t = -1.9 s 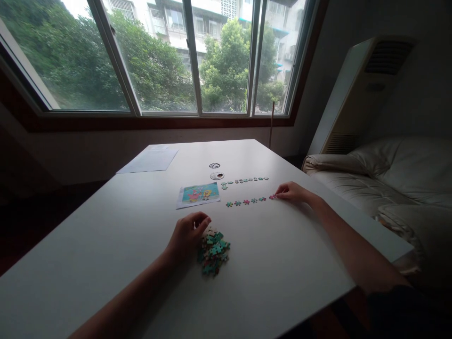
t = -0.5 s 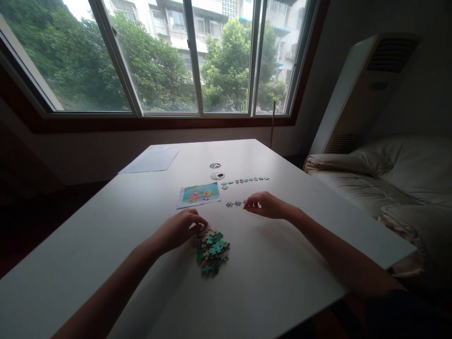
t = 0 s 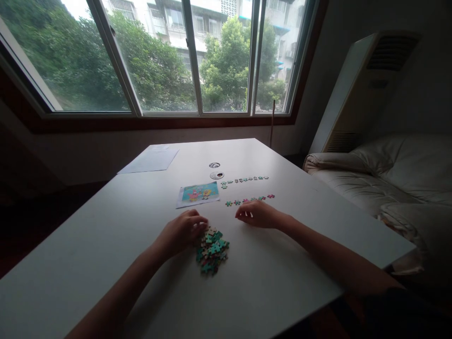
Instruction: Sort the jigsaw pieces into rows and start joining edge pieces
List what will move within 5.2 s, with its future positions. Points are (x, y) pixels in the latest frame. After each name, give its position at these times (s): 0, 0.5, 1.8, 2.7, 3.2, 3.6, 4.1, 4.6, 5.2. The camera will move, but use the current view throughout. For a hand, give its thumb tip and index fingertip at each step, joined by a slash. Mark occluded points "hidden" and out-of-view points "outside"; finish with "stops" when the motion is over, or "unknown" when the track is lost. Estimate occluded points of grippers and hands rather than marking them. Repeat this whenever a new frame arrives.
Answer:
green jigsaw edge piece: hidden (212, 223) (220, 227) (243, 190) (236, 192) (231, 185) stops
left hand: (205, 225)/(209, 224) (210, 223)/(210, 223) (216, 225)/(217, 221) (202, 221)/(204, 220) (198, 221)/(202, 220) (193, 224)/(196, 225) (192, 224)/(195, 224) (191, 225)/(194, 226) (196, 233)/(200, 231)
right hand: (242, 218)/(237, 220) (233, 221)/(229, 222) (226, 227)/(225, 226) (251, 190)/(249, 191) (240, 191)/(240, 192) (233, 182)/(234, 183) (233, 184)/(234, 184) (231, 185)/(232, 185) (230, 194)/(231, 195)

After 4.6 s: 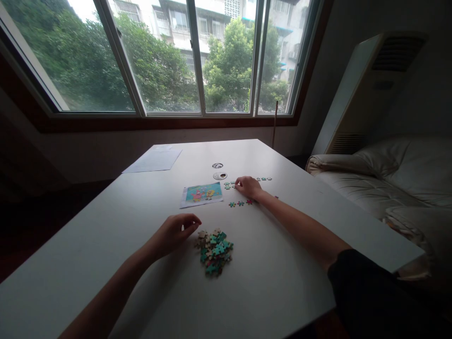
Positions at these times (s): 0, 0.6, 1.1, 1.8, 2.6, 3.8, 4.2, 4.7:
green jigsaw edge piece: hidden hidden (214, 228) (227, 223) (227, 229) (249, 197) stops
left hand: (199, 225)/(201, 227) (203, 233)/(206, 232) (212, 226)/(211, 227) (221, 228)/(222, 225) (224, 229)/(221, 236) (212, 223)/(212, 228) stops
right hand: (236, 186)/(237, 186) (236, 195)/(236, 196) (234, 224)/(233, 225) (232, 225)/(232, 224) (234, 227)/(230, 223) (255, 199)/(253, 198) (255, 200)/(253, 199) (253, 196)/(250, 196)

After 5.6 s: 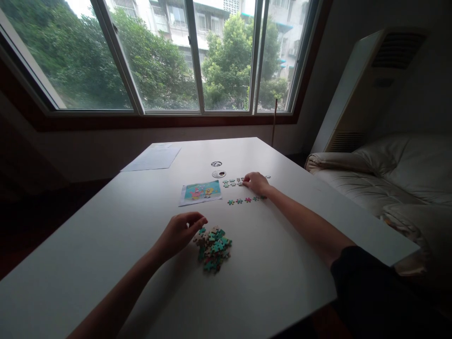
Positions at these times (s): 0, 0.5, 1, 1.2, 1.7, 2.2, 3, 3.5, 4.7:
teal jigsaw edge piece: hidden hidden (199, 233) (199, 233) (191, 230) (194, 228) (195, 228) (223, 230) (237, 206)
left hand: (206, 220)/(206, 226) (202, 220)/(202, 225) (189, 232)/(193, 232) (192, 236)/(201, 230) (187, 231)/(195, 229) (192, 230)/(199, 227) (192, 230)/(192, 230) (221, 232)/(220, 233) (208, 224)/(208, 224)
right hand: (243, 184)/(244, 183) (243, 183)/(244, 183) (245, 209)/(245, 209) (244, 212)/(243, 213) (243, 215)/(242, 216) (242, 216)/(241, 217) (241, 218)/(239, 219) (231, 235)/(228, 230) (247, 208)/(245, 207)

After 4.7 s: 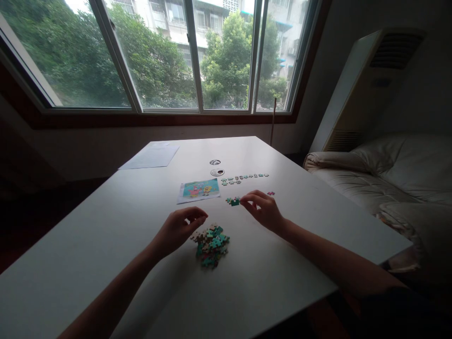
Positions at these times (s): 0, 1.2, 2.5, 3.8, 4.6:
teal jigsaw edge piece: (234, 202) (247, 178) stops
yellow-green jigsaw piece: hidden hidden hidden (192, 230) (218, 220)
left hand: (205, 219)/(206, 220) (196, 217)/(196, 219) (193, 217)/(195, 220) (190, 232)/(194, 229) (213, 224)/(213, 225)
right hand: (244, 204)/(242, 203) (251, 179)/(251, 178) (249, 180)/(249, 180) (232, 220)/(231, 220) (222, 221)/(220, 225)

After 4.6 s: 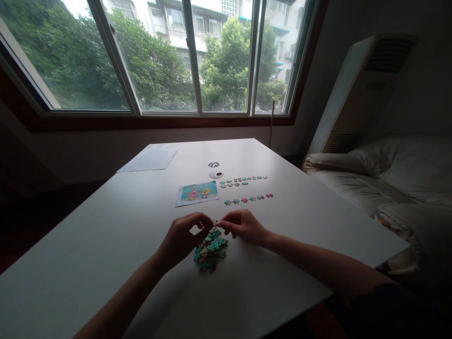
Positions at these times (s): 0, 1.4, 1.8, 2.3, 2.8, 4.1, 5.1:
yellow-green jigsaw piece: (216, 224) (216, 220) (217, 220) (229, 207) (228, 210) (277, 195) (277, 195)
left hand: (211, 227)/(211, 229) (214, 223)/(214, 227) (215, 225)/(215, 229) (208, 224)/(207, 229) (207, 224)/(206, 229) (203, 223)/(201, 227) (201, 224)/(200, 228)
right hand: (220, 225)/(218, 228) (225, 224)/(223, 221) (227, 222)/(224, 222) (238, 209)/(236, 209) (237, 211)/(235, 212) (281, 195)/(281, 196) (279, 194)/(277, 195)

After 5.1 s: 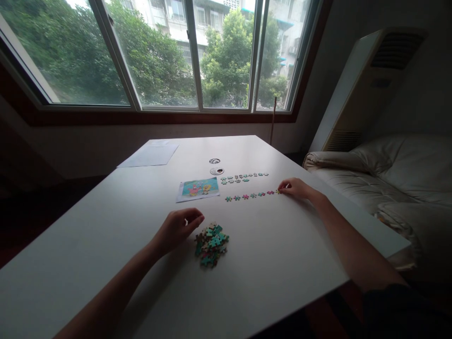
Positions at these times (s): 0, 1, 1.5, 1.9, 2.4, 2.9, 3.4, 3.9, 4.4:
teal jigsaw piece: hidden (202, 224) (216, 221) (220, 225) (225, 214) (222, 218) (222, 217) (233, 199) (235, 198)
left hand: (203, 219)/(201, 223) (199, 227)/(198, 229) (212, 226)/(214, 226) (217, 229)/(216, 230) (211, 225)/(214, 217) (214, 224)/(216, 221) (214, 223)/(216, 222) (208, 222)/(210, 221) (208, 225)/(209, 226)
right hand: (281, 191)/(279, 191) (245, 211)/(242, 213) (225, 225)/(227, 225) (225, 226)/(225, 226) (234, 216)/(231, 215) (231, 219)/(228, 219) (231, 218)/(229, 217) (243, 202)/(240, 201) (244, 201)/(241, 200)

